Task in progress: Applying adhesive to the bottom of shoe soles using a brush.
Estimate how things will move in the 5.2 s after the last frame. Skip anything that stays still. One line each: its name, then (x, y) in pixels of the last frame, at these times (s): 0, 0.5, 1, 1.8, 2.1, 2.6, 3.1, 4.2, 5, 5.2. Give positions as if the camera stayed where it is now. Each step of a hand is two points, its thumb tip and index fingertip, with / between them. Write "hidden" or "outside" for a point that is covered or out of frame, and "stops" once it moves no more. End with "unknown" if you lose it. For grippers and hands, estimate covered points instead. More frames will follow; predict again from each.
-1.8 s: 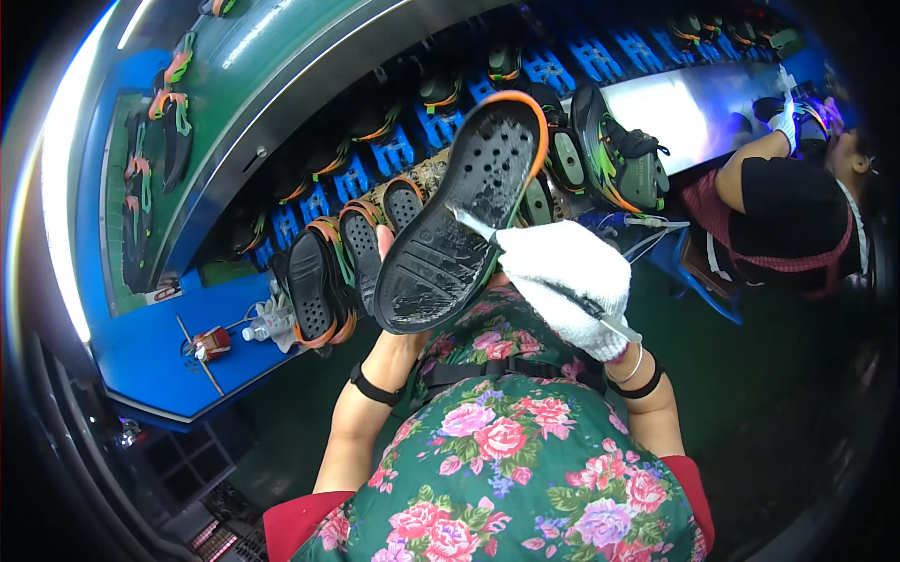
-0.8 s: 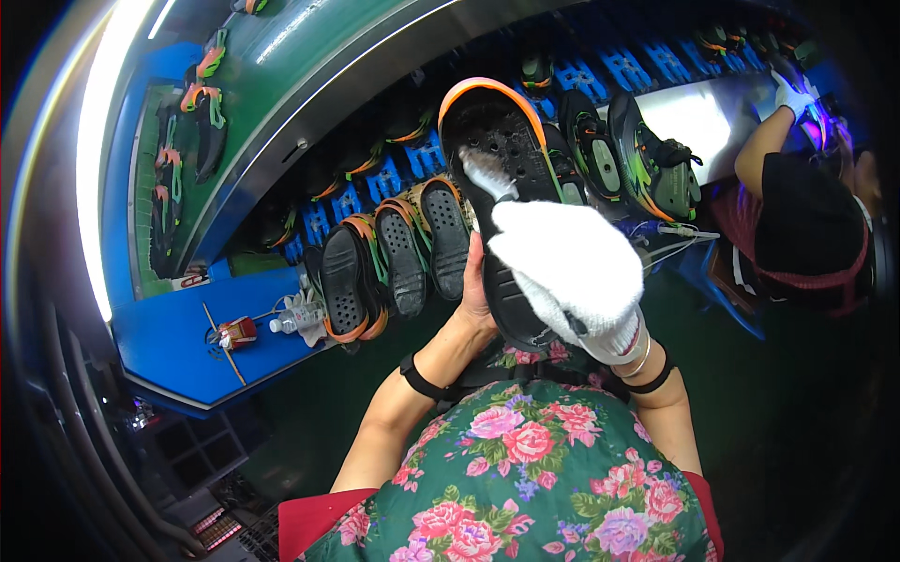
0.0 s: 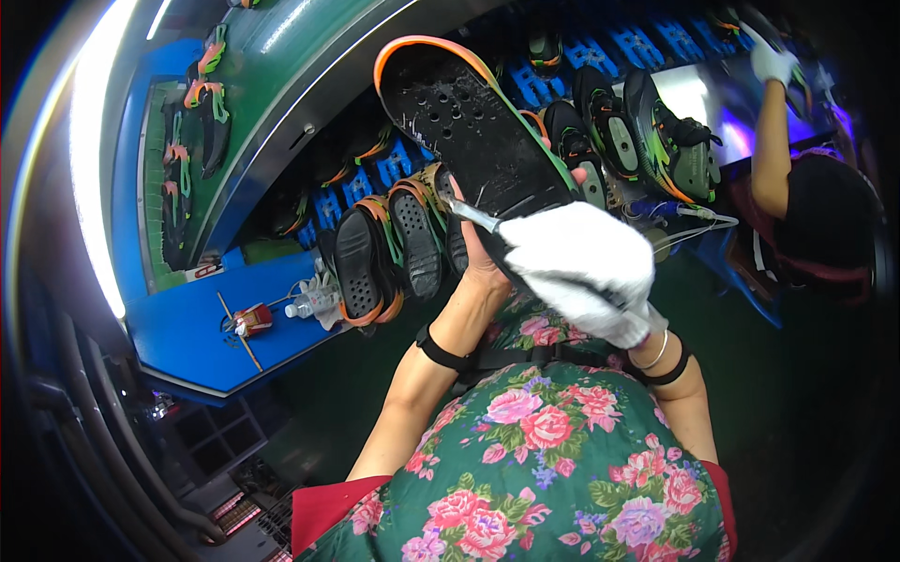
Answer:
glue brush with feed tube: (509, 232) (527, 230) (519, 289) (537, 284) (530, 296) (552, 192) (586, 203) (599, 237) (532, 211) (541, 194)
black sole with orange-green rim: (485, 155) (479, 146) (500, 168) (513, 161) (549, 159) (504, 160) (84, 246) hidden hidden hidden
black sole with orange-green rim: hidden hidden hidden hidden hidden hidden (166, 158) outside (495, 271) (524, 266)
left hand: (436, 177)/(538, 136) (438, 164)/(531, 124) (420, 161)/(513, 125) (428, 145)/(550, 136) (463, 132)/(534, 137) (460, 153)/(528, 149) (233, 208)/(322, 112) outside (441, 170)/(495, 175) (451, 222)/(546, 224)
right hand: (538, 270)/(519, 249) (547, 274)/(521, 252) (542, 314)/(533, 305) (558, 311)/(548, 299) (558, 321)/(540, 313) (569, 213)/(560, 200) (598, 219)/(595, 201) (607, 238)/(601, 224) (539, 219)/(527, 195) (541, 210)/(529, 180)

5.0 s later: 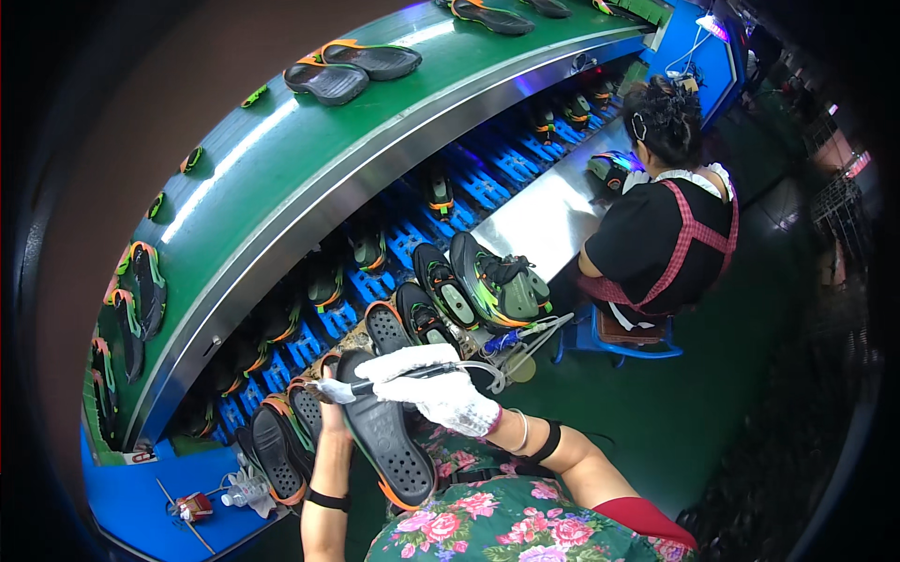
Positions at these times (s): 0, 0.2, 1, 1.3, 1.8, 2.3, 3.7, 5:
glue brush with feed tube: (380, 385) (384, 371) (363, 350) (361, 348) (353, 380) (361, 377) (386, 411) (395, 417)
black sole with orange-green rim: (382, 433) (398, 423) (373, 379) (366, 374) (362, 368) (352, 374) (319, 351) (308, 345)
left hand: (323, 365)/(366, 359) (340, 404)/(411, 387) (331, 388)/(391, 351) (325, 387)/(374, 345) (323, 389)/(380, 352) (312, 391)/(366, 357) (270, 378)/(350, 339) (262, 374)/(336, 326)
right hand: (386, 389)/(373, 376) (386, 382)/(374, 364) (387, 393)/(360, 373) (395, 397)/(371, 372) (388, 415)/(365, 396) (384, 400)/(367, 392) (405, 432)/(388, 427) (414, 434)/(396, 424)

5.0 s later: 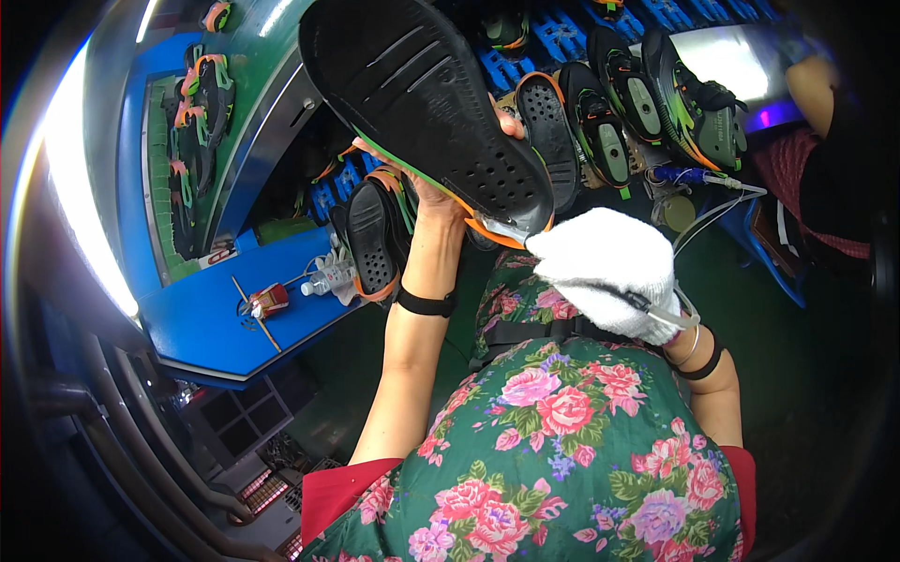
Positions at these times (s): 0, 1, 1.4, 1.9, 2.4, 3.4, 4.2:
glue brush with feed tube: (543, 249) (561, 237) (560, 237) (559, 248) (568, 253) (565, 251) (588, 184)
black sole with orange-green rim: (433, 115) (484, 120) (481, 107) (485, 94) (509, 106) (564, 140) (529, 146)
left hand: (354, 156)/(482, 93) (374, 126)/(510, 84) (370, 116)/(506, 77) (365, 121)/(531, 82) (393, 83)/(546, 62) (515, 72)/(587, 111) (448, 151)/(532, 130)
right hand: (559, 279)/(543, 262) (578, 261)/(579, 256) (579, 275)/(568, 261) (573, 289)/(559, 283) (587, 274)/(580, 257) (588, 273)/(578, 262) (590, 217)/(584, 205)

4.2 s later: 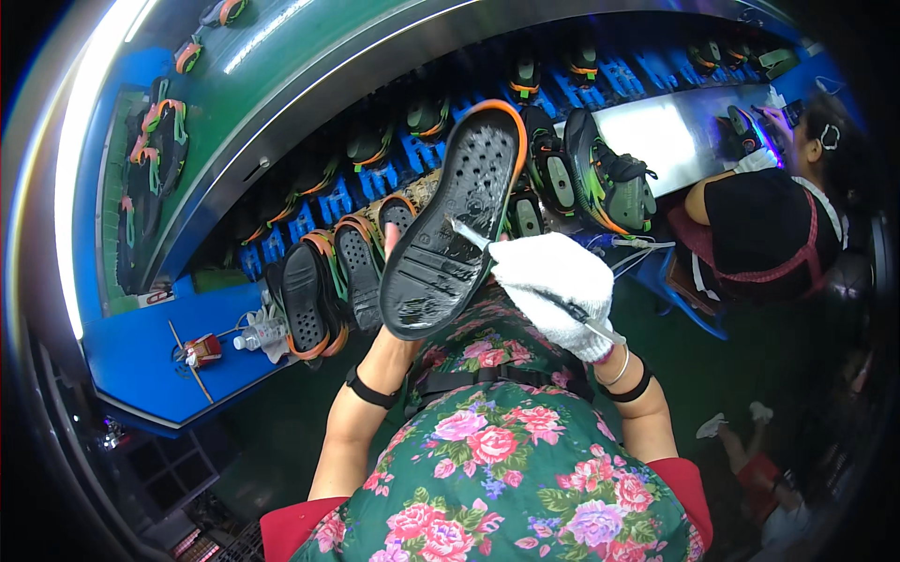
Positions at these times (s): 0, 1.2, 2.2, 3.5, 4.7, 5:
glue brush with feed tube: (506, 256) (483, 234) (444, 294) (446, 303) (495, 236) (505, 227)
black sole with orange-green rim: (457, 222) (461, 225) (413, 192) (442, 180) (359, 217) (174, 164)
left hand: (386, 224)/(460, 208) (414, 232)/(487, 220) (375, 202)/(459, 161) (372, 174)/(454, 164) (332, 229)/(408, 198) (148, 198)/(203, 117)
right hand: (508, 283)/(502, 273) (502, 271)/(495, 260) (470, 320)/(454, 311) (467, 334)/(438, 330) (512, 250)/(509, 238) (513, 236)/(505, 217)

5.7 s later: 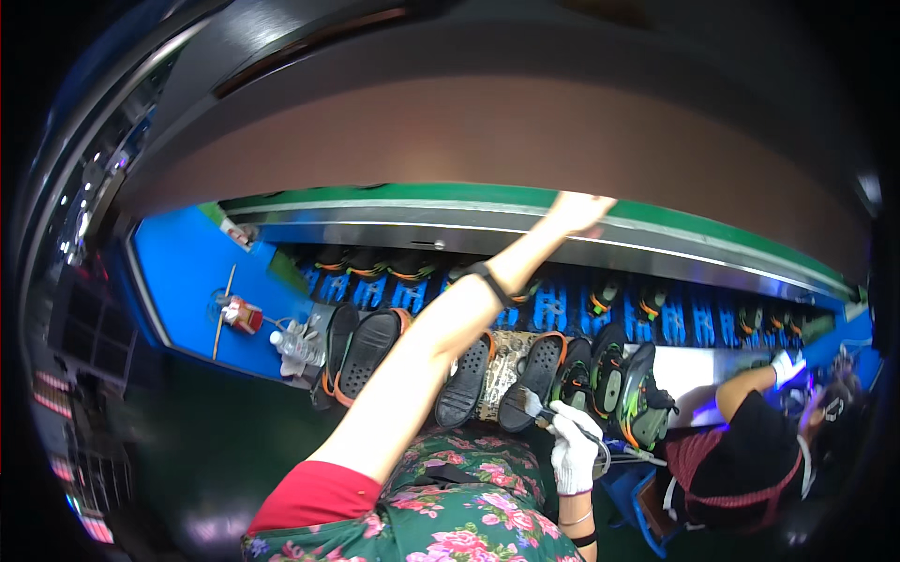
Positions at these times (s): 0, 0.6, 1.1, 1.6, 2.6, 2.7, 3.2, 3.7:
glue brush with feed tube: (557, 420) (559, 404) (561, 390) (537, 393) (546, 358) (540, 361) (520, 387) (544, 381)
black sole with orange-green rim: (554, 171) (642, 162) (642, 162) (642, 162) hidden hidden hidden hidden
black sole with orange-green rim: hidden (482, 235) (484, 403) (500, 420) (519, 389) (518, 390) (515, 379) (511, 380)
left hand: (622, 195)/(613, 182) (428, 232)/(408, 226) (477, 320)/(481, 326) (463, 372)/(532, 401) (470, 361)/(530, 366) (470, 361)/(533, 368) (474, 367)/(528, 380) (462, 350)/(527, 364)
right hand: (558, 422)/(559, 407) (607, 421)/(612, 390) (579, 394)/(578, 375) (540, 405)/(544, 380) (532, 418)/(532, 391) (531, 418)/(532, 391) (528, 428)/(527, 400) (536, 424)/(534, 405)

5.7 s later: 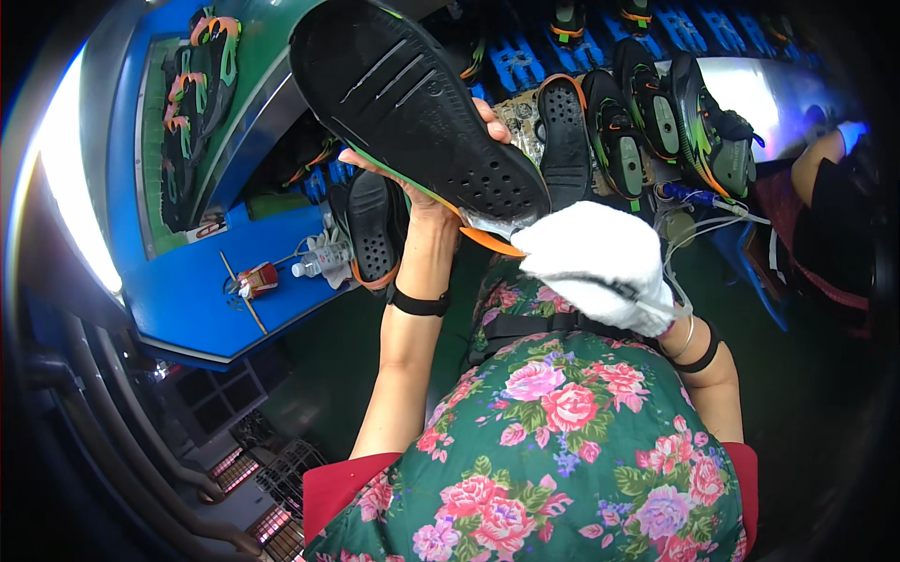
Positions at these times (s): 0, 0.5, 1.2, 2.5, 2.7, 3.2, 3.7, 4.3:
glue brush with feed tube: (532, 239) (539, 239) (554, 241) (583, 214) (592, 183) (599, 197) (600, 107) (554, 165)
black sole with orange-green rim: (419, 124) (412, 111) (445, 111) (541, 152) (553, 173) (537, 151) (563, 158) (553, 140)
left hand: (327, 178)/(460, 105) (331, 167)/(455, 81) (329, 161)/(475, 74) (497, 107)/(566, 127) (516, 161)/(559, 157) (453, 168)/(533, 152) (515, 172)/(581, 158) (511, 162)/(584, 153)
right hand: (548, 275)/(536, 264) (559, 268)/(547, 257) (569, 267)/(557, 254) (608, 237)/(603, 221) (611, 212)/(600, 193) (605, 236)/(602, 223) (605, 190)/(580, 153) (590, 234)/(564, 198)

